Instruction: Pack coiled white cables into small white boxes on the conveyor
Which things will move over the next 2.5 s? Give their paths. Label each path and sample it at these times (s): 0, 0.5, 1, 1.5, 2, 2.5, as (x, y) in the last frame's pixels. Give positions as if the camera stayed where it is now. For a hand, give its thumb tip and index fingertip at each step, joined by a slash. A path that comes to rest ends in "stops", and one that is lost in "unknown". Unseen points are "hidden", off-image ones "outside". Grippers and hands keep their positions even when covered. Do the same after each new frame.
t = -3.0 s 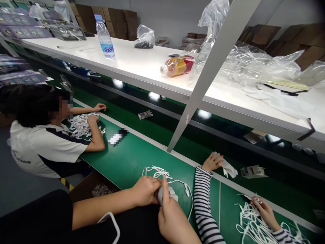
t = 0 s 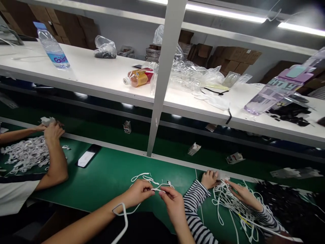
coiled white cable: (156, 190) (149, 196) (146, 193) (150, 195) (148, 198) (151, 198)
left hand: (156, 192)/(153, 196) (153, 190)/(150, 193) (148, 190)/(146, 195) (148, 195)/(147, 199) (148, 198)/(146, 199) (149, 199)/(149, 203)
right hand: (158, 191)/(158, 188) (152, 198)/(152, 200) (153, 199)/(153, 198) (157, 194)/(155, 191) (152, 196)/(152, 196) (149, 196)/(149, 192)

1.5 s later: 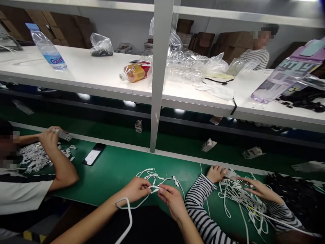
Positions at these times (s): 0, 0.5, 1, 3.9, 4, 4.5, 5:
small white box: (139, 125) (139, 125) (139, 125) hidden hidden hidden (150, 203)
right hand: (161, 188)/(159, 185) (156, 191)/(157, 190) (153, 190)/(154, 187) unknown

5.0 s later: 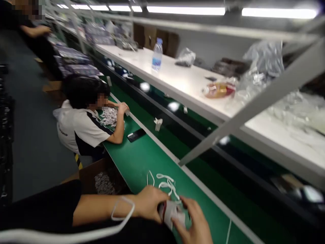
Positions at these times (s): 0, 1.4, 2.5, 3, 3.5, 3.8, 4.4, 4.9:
small white box: (173, 213) (172, 216) (179, 206) (229, 188) (241, 194) stops
left hand: (162, 228)/(169, 209) (169, 223)/(175, 201) (174, 222)/(180, 189) (153, 169)/(152, 163) (158, 163)/(156, 161) (161, 172)/(160, 171) (170, 186)/(172, 183) (176, 189)/(174, 190)

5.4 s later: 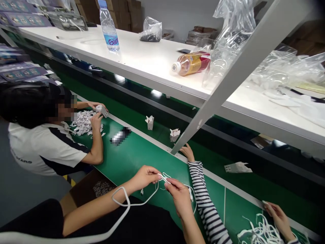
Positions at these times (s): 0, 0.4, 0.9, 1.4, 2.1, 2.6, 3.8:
small white box: (150, 122) (150, 122) (156, 124) (157, 164) (183, 205) (180, 206) (172, 200)
left hand: (162, 177)/(162, 177) (156, 142)/(151, 137) (158, 132)/(156, 127) (157, 171)/(158, 155) (167, 194)/(175, 181) (174, 201)/(184, 191) (171, 207)/(172, 182)
right hand: (165, 179)/(166, 178) (173, 177)/(174, 176) unknown

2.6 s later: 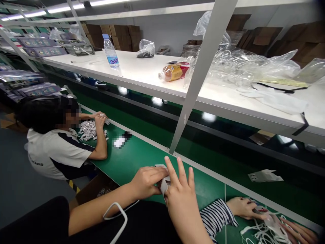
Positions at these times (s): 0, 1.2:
small white box: (164, 180) (149, 168)
left hand: (165, 184)/(172, 174) (163, 191)/(164, 169)
right hand: (167, 183)/(163, 181) (170, 191)/(170, 176)

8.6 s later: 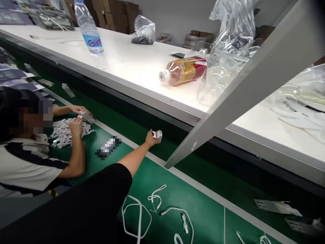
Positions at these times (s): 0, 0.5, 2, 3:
small white box: (157, 136) (151, 167) outside outside
left hand: (159, 137)/(156, 132) (154, 175)/(155, 161) (164, 241)/(168, 219) outside/(171, 218)

